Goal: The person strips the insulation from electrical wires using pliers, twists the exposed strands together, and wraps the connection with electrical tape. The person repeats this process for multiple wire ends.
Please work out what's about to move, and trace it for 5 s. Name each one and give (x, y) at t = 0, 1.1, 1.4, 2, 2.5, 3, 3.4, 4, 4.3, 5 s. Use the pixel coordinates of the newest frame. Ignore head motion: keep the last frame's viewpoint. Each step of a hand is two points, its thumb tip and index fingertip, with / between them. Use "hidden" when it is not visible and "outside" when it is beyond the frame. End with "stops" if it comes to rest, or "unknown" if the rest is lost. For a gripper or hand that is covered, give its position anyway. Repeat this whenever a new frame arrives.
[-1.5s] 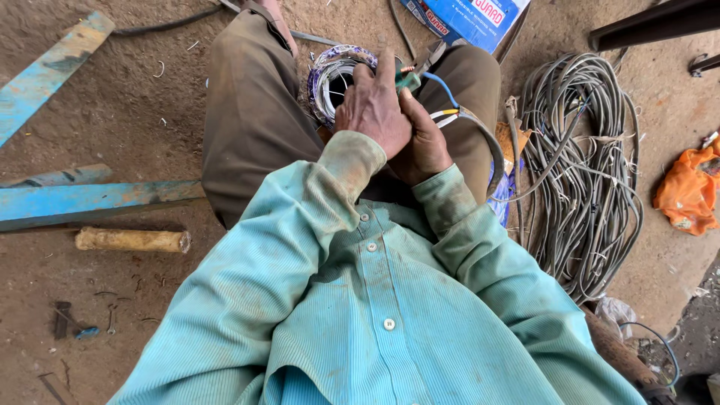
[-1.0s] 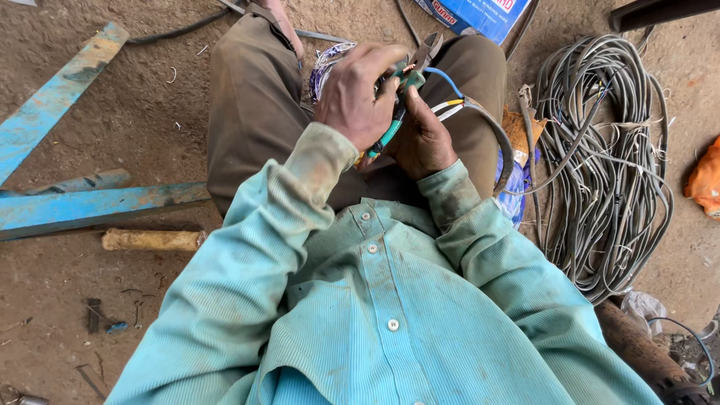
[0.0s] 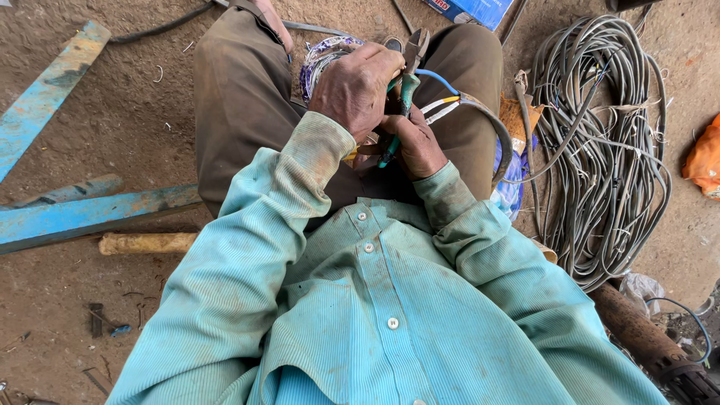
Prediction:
green-handled cutting pliers: (406, 84) (411, 65) (407, 52) (412, 43) (413, 53) (403, 77) (394, 80) (389, 85) (384, 97) (386, 104)
white-taped combination pliers: hidden outside outside outside outside (281, 68) (322, 55) (333, 55) (325, 63) (313, 119)
grey cable with blue and yellow wire ends: (464, 99) (468, 72) (462, 65) (467, 60) (469, 63) (464, 93) (457, 95) (453, 98) (452, 101) (454, 95)
left hand: (391, 74)/(396, 64) (155, 101)/(125, 78) outside outside outside (253, 100)/(242, 75) (278, 57)/outside (285, 33)/outside (274, 52)/(274, 30) (281, 152)/(262, 143)
right hand: (388, 114)/(374, 94) (401, 72)/(392, 66) (394, 66)/(382, 53) (397, 58)/(385, 45) (399, 64)/(393, 55) (381, 102)/(372, 89) (374, 108)/(367, 92) (366, 111)/(361, 95) (365, 119)/(360, 100) (369, 126)/(363, 118)

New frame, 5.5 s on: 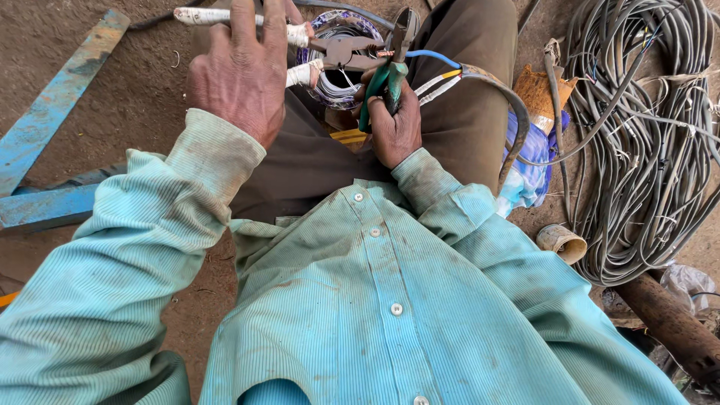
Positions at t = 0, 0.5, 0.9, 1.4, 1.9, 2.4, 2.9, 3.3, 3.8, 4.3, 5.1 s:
white-taped combination pliers: (308, 53) (314, 52) (314, 54) (309, 80) (298, 71) (309, 64) (308, 91) (305, 123) (305, 79) (305, 75) (310, 101)
left hand: (266, 64)/outside (264, 63)/outside (260, 53)/(253, 22) (268, 111)/(261, 106) (264, 97)/(258, 38) (270, 75)/(263, 28) (296, 122)/(268, 116) (290, 159)/(256, 158) (275, 104)/(263, 38) (285, 89)/(263, 62) (298, 146)/(276, 115)
right hand: (375, 101)/(366, 81) (376, 98)/(367, 77) (371, 102)/(366, 83) (374, 105)/(365, 81) (373, 103)/(368, 87) (377, 101)/(369, 83) (375, 108)/(367, 95) (376, 112)/(372, 101) (376, 107)/(365, 91) (379, 111)/(367, 93) (379, 111)/(368, 100)

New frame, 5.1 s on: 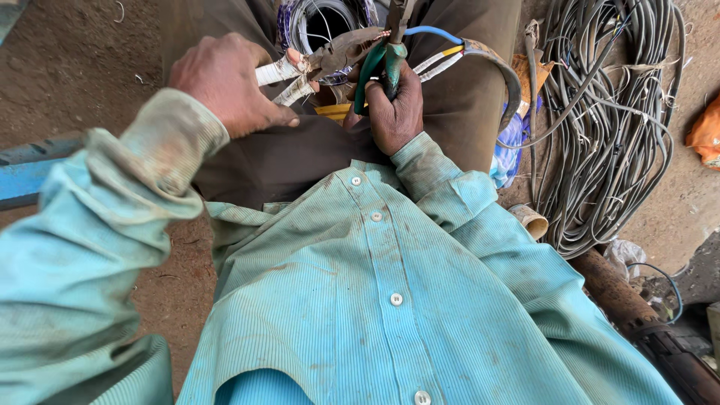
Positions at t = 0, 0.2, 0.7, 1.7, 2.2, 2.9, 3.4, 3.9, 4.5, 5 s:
green-handled cutting pliers: (389, 54) (388, 53) (386, 53) (404, 57) (403, 41) (400, 41) (390, 46) (396, 12) outside outside
white-taped combination pliers: (303, 71) (307, 78) (314, 73) (292, 105) (234, 87) (288, 68) (297, 113) outside outside outside
grey cable with blue and yellow wire ends: (468, 46) (466, 46) (464, 45) (471, 45) (473, 41) (471, 41) (463, 42) (479, 27) (461, 19) (475, 14)
left hand: (290, 121)/(264, 85) (288, 103)/(271, 55) (281, 82)/(260, 50) (281, 152)/(329, 173) (231, 101)/(225, 59) (265, 75)/(253, 32) (296, 139)/(306, 148) (172, 169)/(182, 99) outside outside
right hand: (375, 85)/(363, 73) (373, 82)/(362, 67) (371, 82)/(361, 73) (378, 95)/(377, 71) (380, 81)/(364, 52) (379, 80)/(363, 56) (372, 82)/(361, 65) (390, 61)/outside (387, 32)/outside (391, 22)/outside

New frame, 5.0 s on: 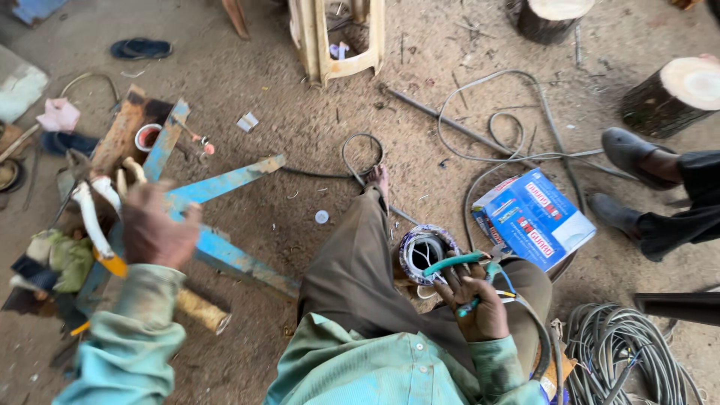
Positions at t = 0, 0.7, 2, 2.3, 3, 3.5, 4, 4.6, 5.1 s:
green-handled cutting pliers: (475, 270) (437, 259) (136, 171) hidden hidden hidden hidden hidden hidden
grey cable with blue and yellow wire ends: (519, 298) (524, 299) (527, 302) (519, 311) (510, 305) (502, 305) (500, 304) (493, 311) (491, 312)
left hand: (190, 203)/(166, 183) (417, 264)/(420, 251) (115, 156)/(106, 156) (313, 207)/(314, 197) (481, 289)/(481, 286) (475, 277)/(471, 277) (475, 280)/(474, 276) (473, 274)/(469, 272) (474, 275)/(475, 272)
right hand: (469, 281)/(462, 255) (421, 282)/(423, 249) (544, 299)/(540, 290) (533, 304)/(530, 292) (490, 273)/(486, 277) (482, 286)/(488, 268) (482, 278)/(485, 266) (480, 281)/(482, 276) (479, 281)/(482, 273)

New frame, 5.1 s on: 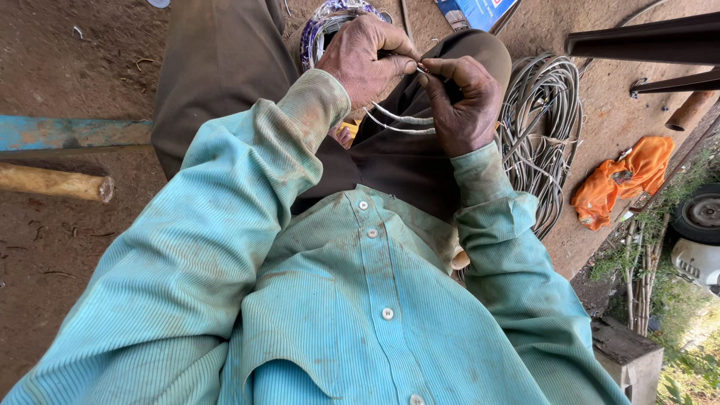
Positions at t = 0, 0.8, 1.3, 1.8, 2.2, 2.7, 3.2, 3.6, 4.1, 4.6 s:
grey cable with blue and yellow wire ends: (435, 118) (428, 126) (427, 127) (432, 118) (435, 119) (437, 123) (438, 123) (464, 99) (466, 84) (461, 84)
left hand: (413, 66)/(415, 60) (416, 67)/(407, 65) (404, 51)/(405, 50) (382, 28)/(383, 16) (413, 67)/(420, 50) (423, 65)/(419, 59) (418, 69)/(419, 42) (229, 17)/outside outside outside
right hand: (421, 76)/(426, 62) (423, 73)/(428, 64) (422, 72)/(426, 67) (424, 60)/(432, 47) (427, 76)/(437, 45) (426, 73)/(428, 69) (430, 76)/(427, 68) (431, 41)/(431, 31) (435, 29)/(431, 20) (427, 41)/(429, 15)

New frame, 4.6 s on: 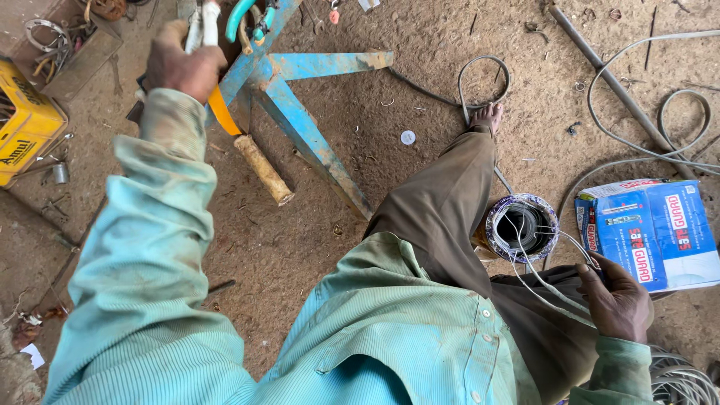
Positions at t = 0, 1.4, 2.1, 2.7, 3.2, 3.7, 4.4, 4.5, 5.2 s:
white-taped combination pliers: (202, 25) (616, 289) (653, 257) (631, 263) (620, 256) (551, 196) (256, 28) (237, 22) (209, 49)
grey cable with blue and yellow wire ends: (596, 315) (638, 352) (577, 323) (574, 321) (565, 319) (574, 318) (611, 307) (609, 306) (621, 305)
left hand: (212, 57)/(195, 36) (592, 271)/(600, 268) (614, 278)/(648, 217) (595, 275)/(642, 247) (597, 264)/(640, 244) (534, 218)/(556, 156) (280, 56)/(296, 39) (266, 51)/(275, 43) (216, 50)/(186, 24)
right hand: (582, 268)/(590, 254) (514, 291)/(538, 275) (594, 283)/(593, 277) (594, 280)/(594, 277) (588, 280)/(587, 277) (585, 278)/(598, 270) (598, 285)/(607, 279) (595, 284)/(606, 275) (599, 284)/(622, 264)

